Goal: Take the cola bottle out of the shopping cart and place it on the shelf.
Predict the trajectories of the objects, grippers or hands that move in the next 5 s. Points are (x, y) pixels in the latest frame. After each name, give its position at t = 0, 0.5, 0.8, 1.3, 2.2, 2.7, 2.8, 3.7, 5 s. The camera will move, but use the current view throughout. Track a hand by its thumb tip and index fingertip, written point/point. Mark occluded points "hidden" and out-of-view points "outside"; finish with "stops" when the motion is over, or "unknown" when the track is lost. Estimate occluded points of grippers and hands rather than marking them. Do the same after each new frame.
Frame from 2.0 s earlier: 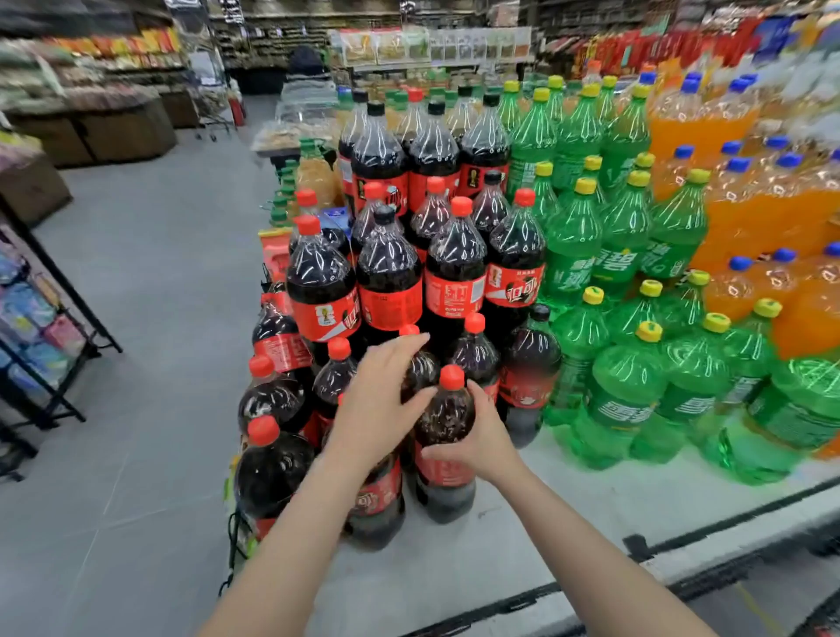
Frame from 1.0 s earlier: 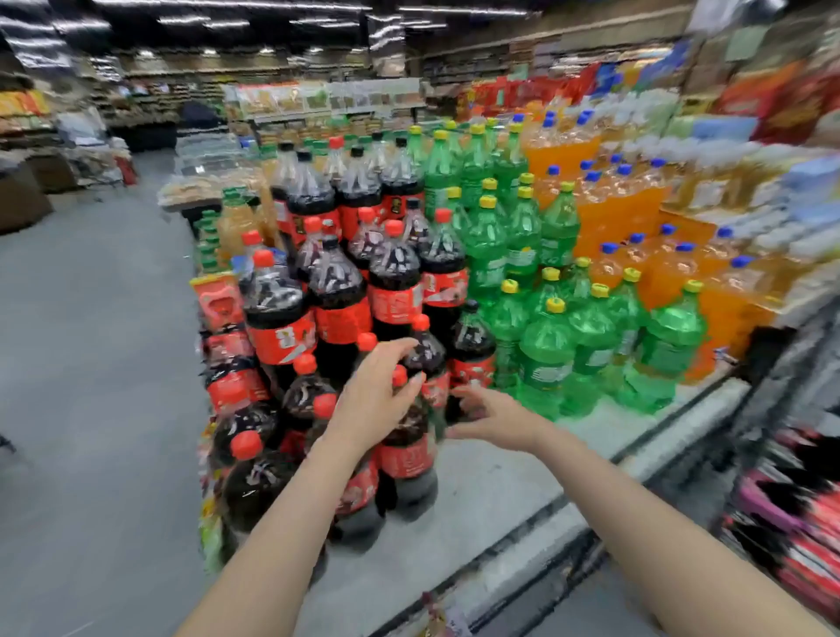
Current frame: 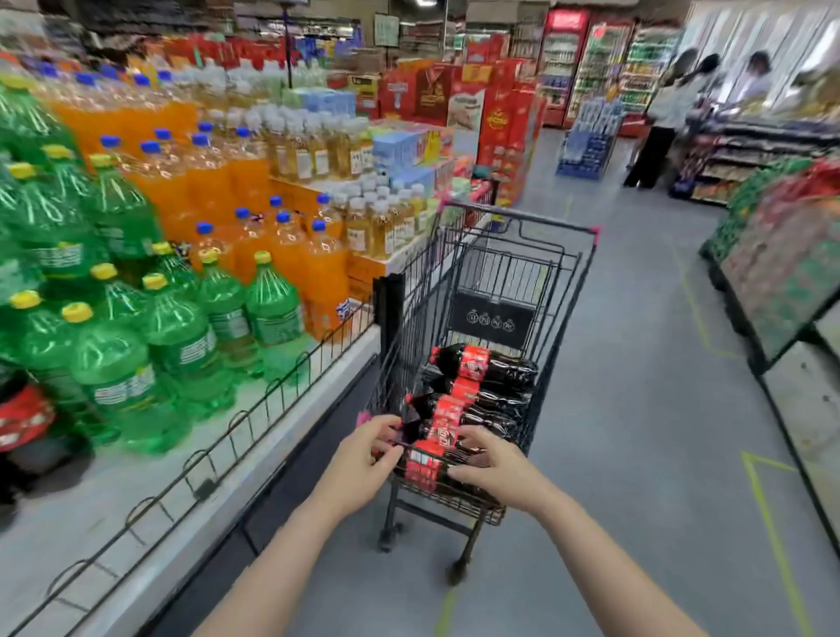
large red-capped cola bottle: (483, 365) (483, 365) (483, 365) (482, 356) (480, 381) (477, 352) (476, 341) (432, 351) outside
left hand: (399, 449)/(406, 423) (436, 356)/(440, 341) (446, 331)/(451, 318) (464, 329)/(460, 319) (466, 346)/(452, 341) (474, 312)/(459, 301) (474, 303)/(459, 290) (437, 311)/(403, 294) outside
right hand: (448, 468)/(453, 427) (487, 385)/(498, 362) (489, 354)/(503, 340) (497, 335)/(505, 322) (484, 365)/(489, 345) (479, 339)/(489, 325) (479, 328)/(490, 315) (453, 375)/(454, 326) outside

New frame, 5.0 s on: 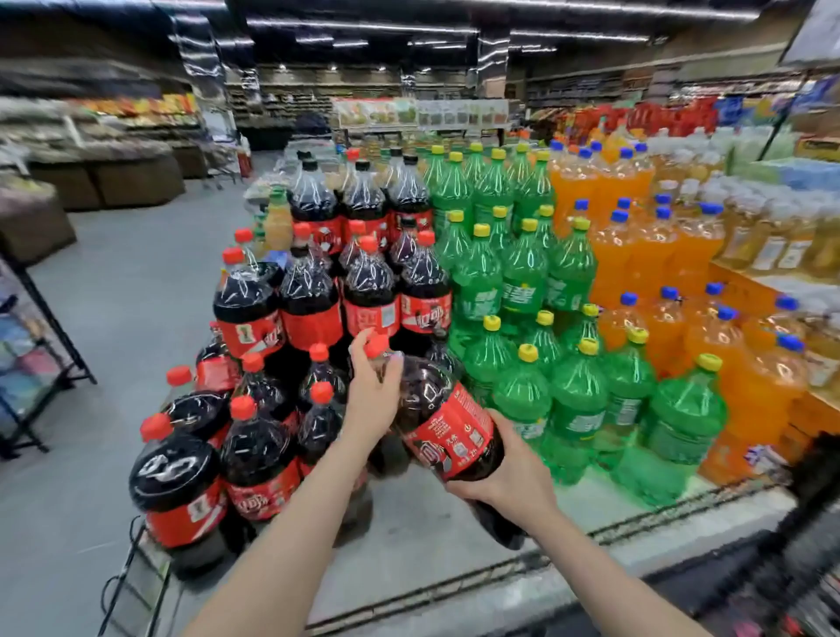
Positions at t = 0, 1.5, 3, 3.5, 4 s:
large red-capped cola bottle: (449, 433) (402, 449) (390, 439) stops
left hand: (403, 351)/(377, 327) (393, 384)/(399, 373) (645, 527)/(656, 510) outside outside
right hand: (444, 485)/(477, 407) (385, 479)/(414, 433) (669, 628)/(699, 578) outside outside

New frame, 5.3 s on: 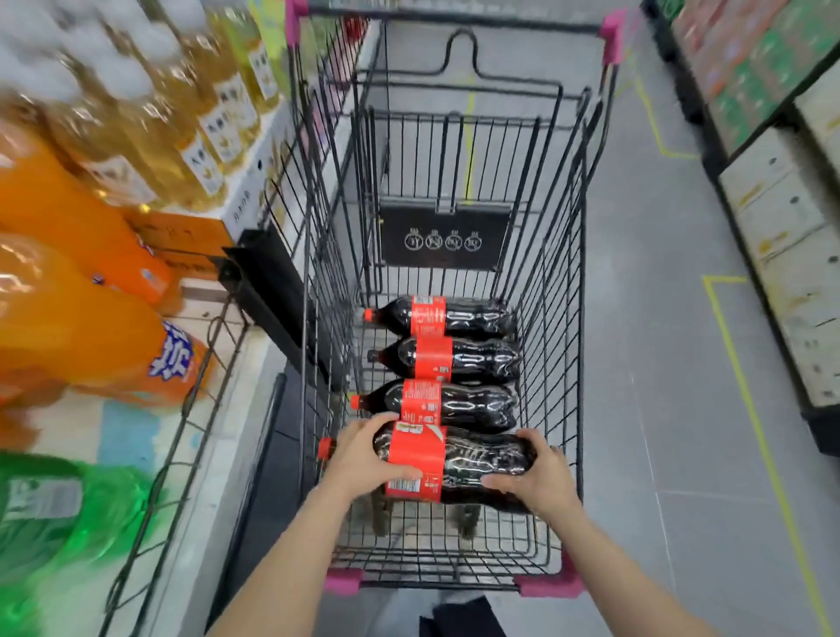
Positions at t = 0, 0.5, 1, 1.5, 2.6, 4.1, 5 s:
large red-capped cola bottle: (430, 462) (407, 423) (234, 520) outside outside outside outside
left hand: (422, 473)/(400, 412) (390, 442)/(351, 363) (210, 622)/(86, 494) unknown
right hand: (479, 486)/(511, 436) (456, 462)/(491, 385) (340, 514)/(343, 404) outside outside unknown

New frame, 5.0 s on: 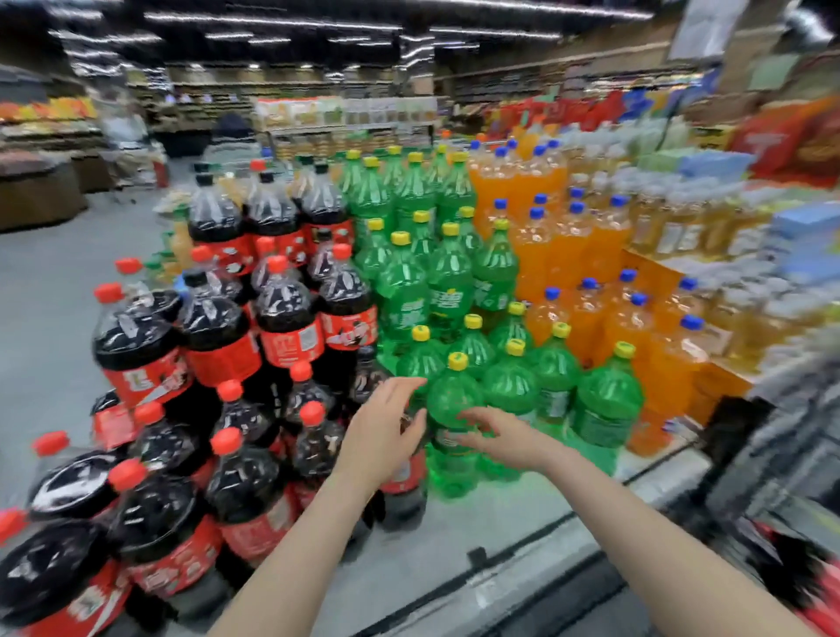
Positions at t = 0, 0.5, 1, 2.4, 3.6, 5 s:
left hand: (422, 409)/(422, 379) (673, 540)/(664, 516) outside outside/(793, 619) outside outside
right hand: (457, 435)/(459, 411) (785, 611)/(771, 589) outside outside outside outside

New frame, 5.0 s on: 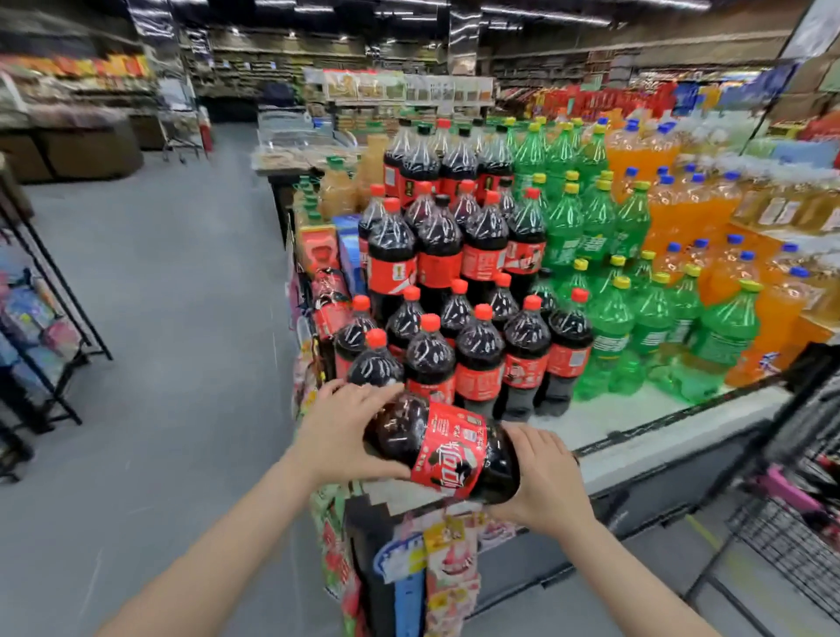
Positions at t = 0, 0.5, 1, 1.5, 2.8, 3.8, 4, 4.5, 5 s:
large red-capped cola bottle: (446, 448) (386, 412) (376, 436) (390, 439) (415, 421) (387, 436) (385, 436) (386, 443) hidden
left hand: (415, 463)/(402, 384) (333, 337)/(311, 364) (355, 363)/(342, 380) (397, 388)/(380, 377) (430, 377)/(421, 364) (375, 414)/(376, 377) (374, 415)/(376, 379) (444, 347)/(450, 316) (738, 466)/(740, 442)
right hand: (482, 507)/(500, 435) (410, 469)/(429, 404) (396, 475)/(406, 422) (411, 461)/(410, 411) (474, 486)/(472, 475) (373, 448)/(399, 392) (370, 452)/(399, 393) (463, 426)/(469, 383) (792, 547)/(782, 507)

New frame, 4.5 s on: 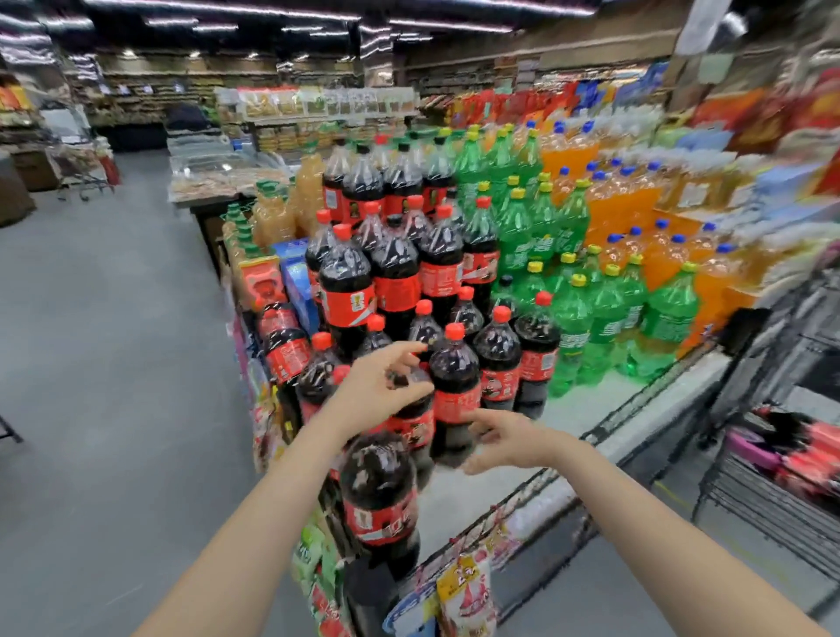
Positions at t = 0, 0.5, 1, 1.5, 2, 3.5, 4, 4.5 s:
large red-capped cola bottle: hidden (822, 484) (822, 484) (822, 484) (822, 484) outside outside outside
left hand: (430, 385)/(429, 349) (727, 451)/(723, 426) outside outside/(833, 389) (837, 416)/(808, 396) outside outside/(832, 303) (819, 318)/(818, 302)
right hand: (461, 465)/(456, 414) (790, 523)/(770, 482) outside outside outside outside outside outside

